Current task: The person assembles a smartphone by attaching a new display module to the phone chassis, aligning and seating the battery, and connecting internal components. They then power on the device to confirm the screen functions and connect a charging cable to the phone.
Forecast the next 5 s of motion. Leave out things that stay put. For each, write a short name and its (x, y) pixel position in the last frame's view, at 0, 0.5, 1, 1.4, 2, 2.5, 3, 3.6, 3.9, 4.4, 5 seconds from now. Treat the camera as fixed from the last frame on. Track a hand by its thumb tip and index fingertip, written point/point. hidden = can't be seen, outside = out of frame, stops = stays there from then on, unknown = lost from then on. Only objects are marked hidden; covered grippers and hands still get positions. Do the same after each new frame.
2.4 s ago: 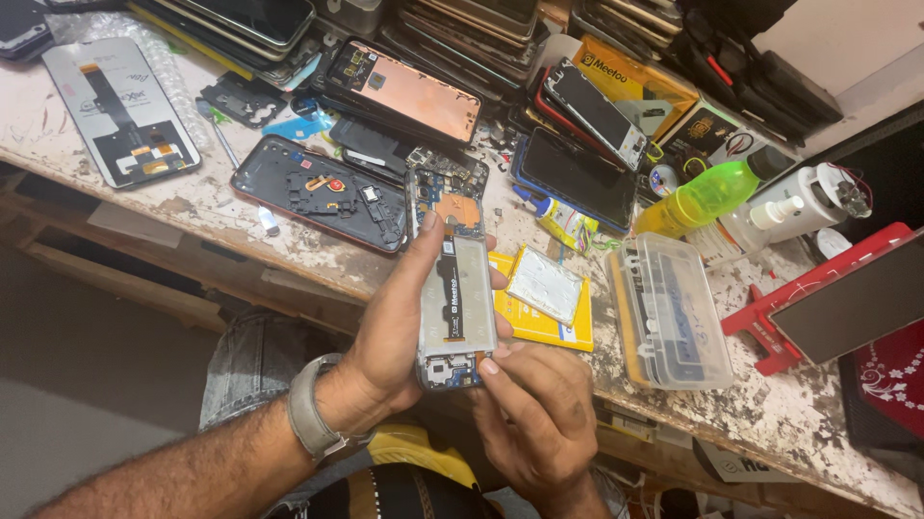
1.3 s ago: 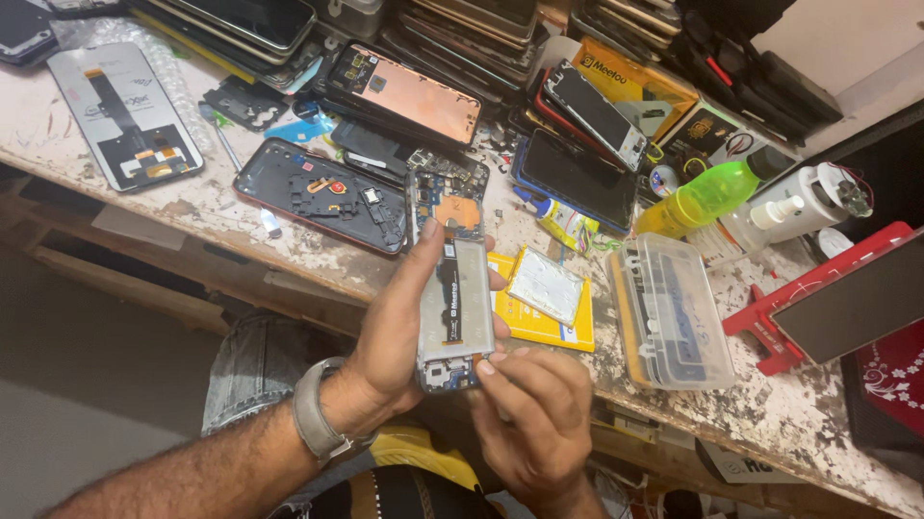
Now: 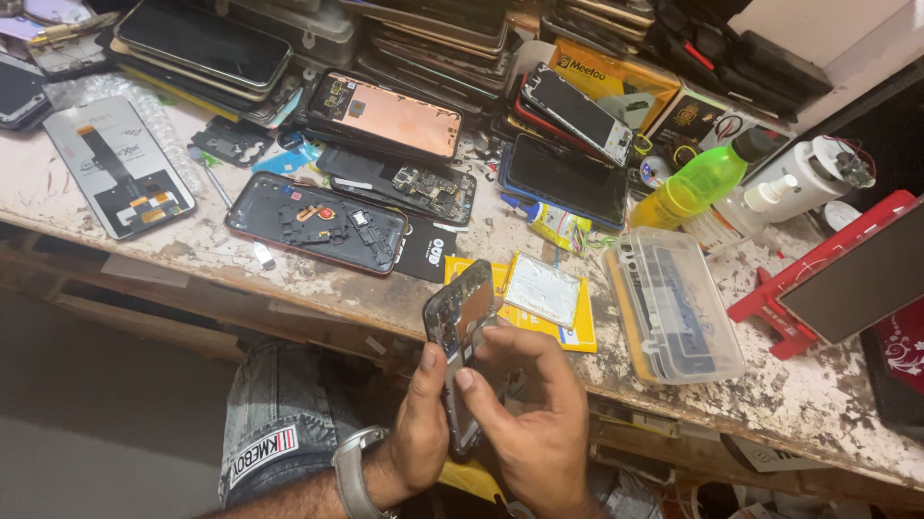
smartphone chassis with new display: (461, 346) (455, 346) (439, 343) (442, 345) (450, 344) (443, 353) stops
left hand: (425, 350)/(490, 343) (422, 348)/(481, 341) (404, 342)/(475, 311) (404, 341)/(474, 309) (416, 346)/(479, 325) (404, 344)/(473, 310) (400, 343)/(474, 312) (408, 354)/(479, 320) (408, 353)/(480, 322) (407, 357)/(471, 316) (411, 360)/(471, 317)
right hand: (464, 379)/(489, 336) (455, 374)/(488, 328) (450, 369)/(468, 344) (446, 377)/(467, 340) (451, 369)/(471, 339) (458, 374)/(475, 353) (453, 377)/(467, 345) (455, 377)/(469, 352) (453, 383)/(466, 351) stops

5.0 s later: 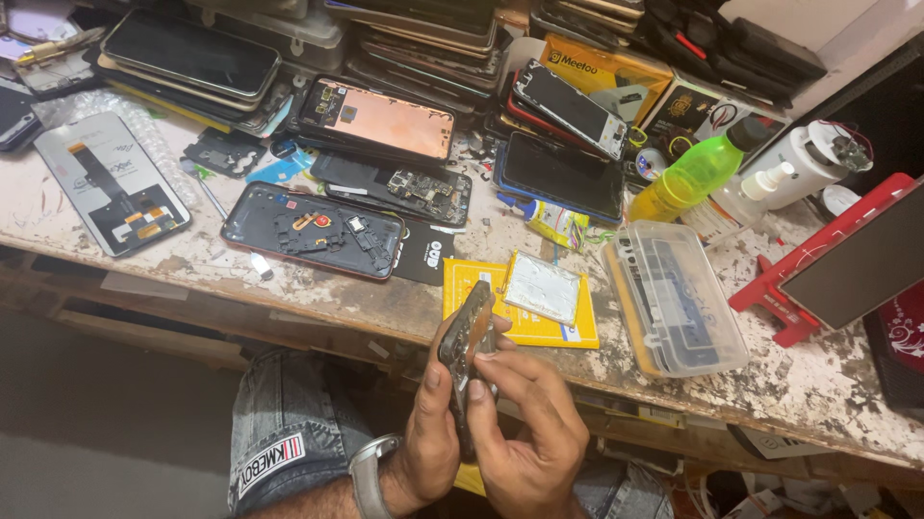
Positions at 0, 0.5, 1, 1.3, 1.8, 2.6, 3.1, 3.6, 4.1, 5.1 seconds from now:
smartphone chassis with new display: (463, 363) (465, 364) (463, 363) (464, 364) (465, 365) (463, 363) (466, 358) (481, 399) (476, 407) (452, 375)
left hand: (432, 367)/(486, 320) (430, 364)/(489, 323) (430, 365)/(487, 321) (431, 367)/(490, 323) (431, 366)/(495, 327) (430, 376)/(486, 321) (428, 357)/(493, 325) (433, 317)/(518, 327) (436, 326)/(527, 343) (451, 389)/(452, 325)
right hand: (477, 385)/(483, 360) (481, 383)/(488, 358) (478, 385)/(485, 357) (480, 386)/(487, 358) (480, 384)/(487, 361) (485, 400)/(483, 370) (490, 390)/(487, 365) (503, 405)/(490, 367) (518, 445)/(482, 377) (530, 316)/(550, 244)

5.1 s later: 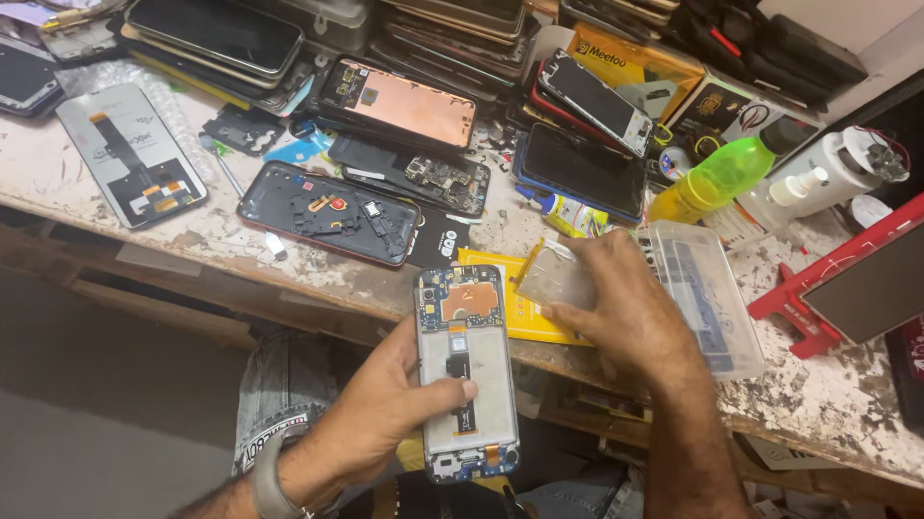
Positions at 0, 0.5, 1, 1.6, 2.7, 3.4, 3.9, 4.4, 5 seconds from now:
smartphone chassis with new display: (466, 372) (459, 362) (464, 356) (494, 368) (484, 376) (493, 382) (503, 381) stops
silver battery with yellow edges: (557, 275) (622, 287) (599, 352) (517, 397) (493, 397) (499, 400) (508, 397) stops
left hand: (466, 386)/(468, 321) (455, 357)/(464, 317) (453, 376)/(464, 305) (475, 416)/(488, 333) (482, 415)/(485, 342) (488, 423)/(487, 341) (493, 427)/(494, 349) (494, 426)/(494, 346) (495, 426)/(494, 338)
right hand: (547, 315)/(571, 241) (676, 279)/(632, 239) (624, 354)/(611, 301) (543, 388)/(559, 358) (511, 400)/(533, 365) (544, 360)/(545, 332) (538, 359)/(538, 339) (535, 356)/(539, 332) (533, 360)/(538, 341)

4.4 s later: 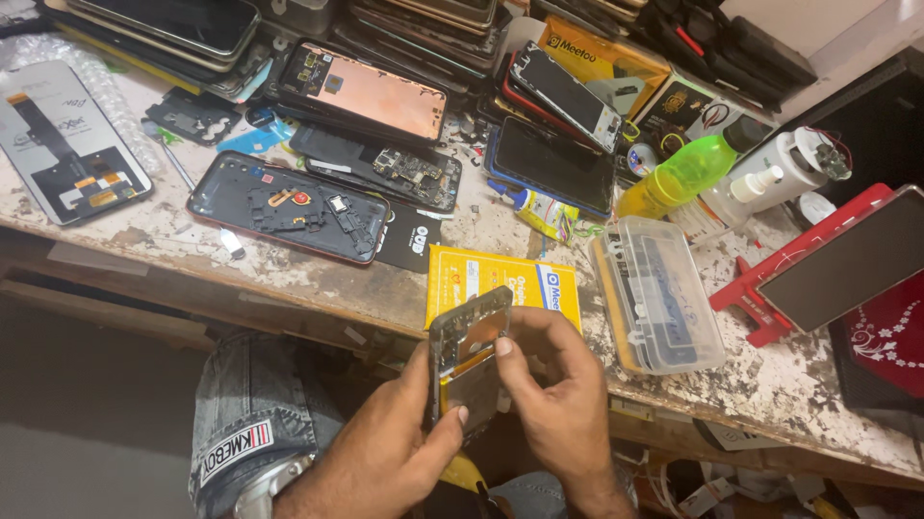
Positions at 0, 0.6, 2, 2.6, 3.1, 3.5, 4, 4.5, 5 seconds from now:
smartphone chassis with new display: (469, 369) (470, 373) (450, 334) (453, 336) (469, 355) (485, 336) (489, 331) stops
silver battery with yellow edges: (472, 389) (472, 394) (457, 352) (462, 356) (477, 367) hidden hidden hidden hidden
left hand: (458, 419)/(460, 335) (459, 419)/(460, 327) (446, 362)/(454, 290) (436, 378)/(495, 300) (464, 403)/(499, 352) (484, 409)/(493, 300) (504, 419)/(499, 286) (504, 420)/(497, 285) (502, 418)/(491, 278)
right hand: (502, 346)/(507, 321) (500, 350)/(505, 330) (491, 388)/(494, 350) (499, 374)/(511, 348) (508, 365)/(523, 310) (521, 382)/(533, 312) (519, 380)/(541, 318) stops

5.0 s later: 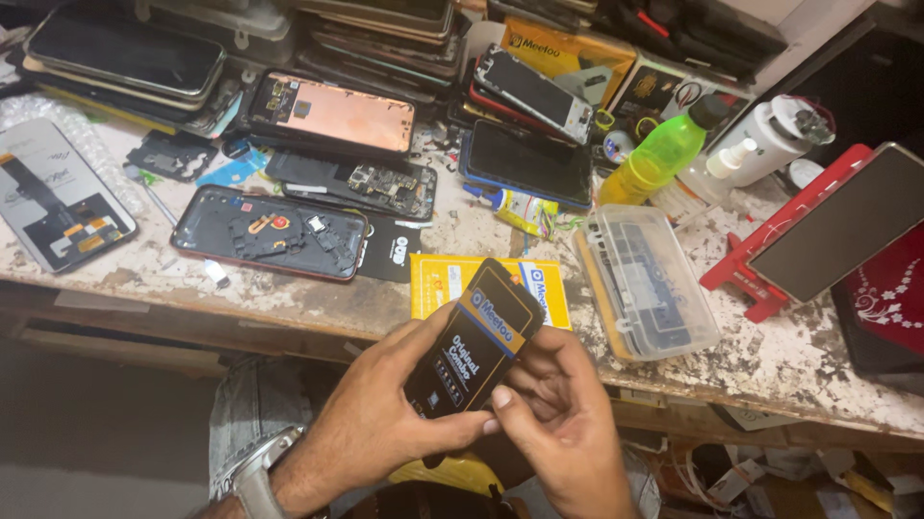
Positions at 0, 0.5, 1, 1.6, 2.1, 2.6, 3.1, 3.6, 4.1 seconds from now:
smartphone chassis with new display: (471, 347) (504, 298) (519, 292) (521, 289) (518, 287) (526, 287) (522, 278) (513, 275) (515, 276)
left hand: (487, 428)/(463, 298) (515, 363)/(476, 241) (520, 356)/(487, 227) (522, 358)/(488, 231) (522, 355)/(488, 229) (520, 354)/(495, 231) (518, 345)/(489, 225) (512, 337)/(485, 218) (522, 339)/(483, 218)
right hand: (505, 393)/(520, 331) (529, 334)/(556, 267) (536, 333)/(559, 268) (536, 333)/(565, 264) (536, 330)/(564, 263) (540, 328)/(578, 265) (537, 320)/(570, 258) (530, 315)/(556, 254) (536, 310)/(557, 255)

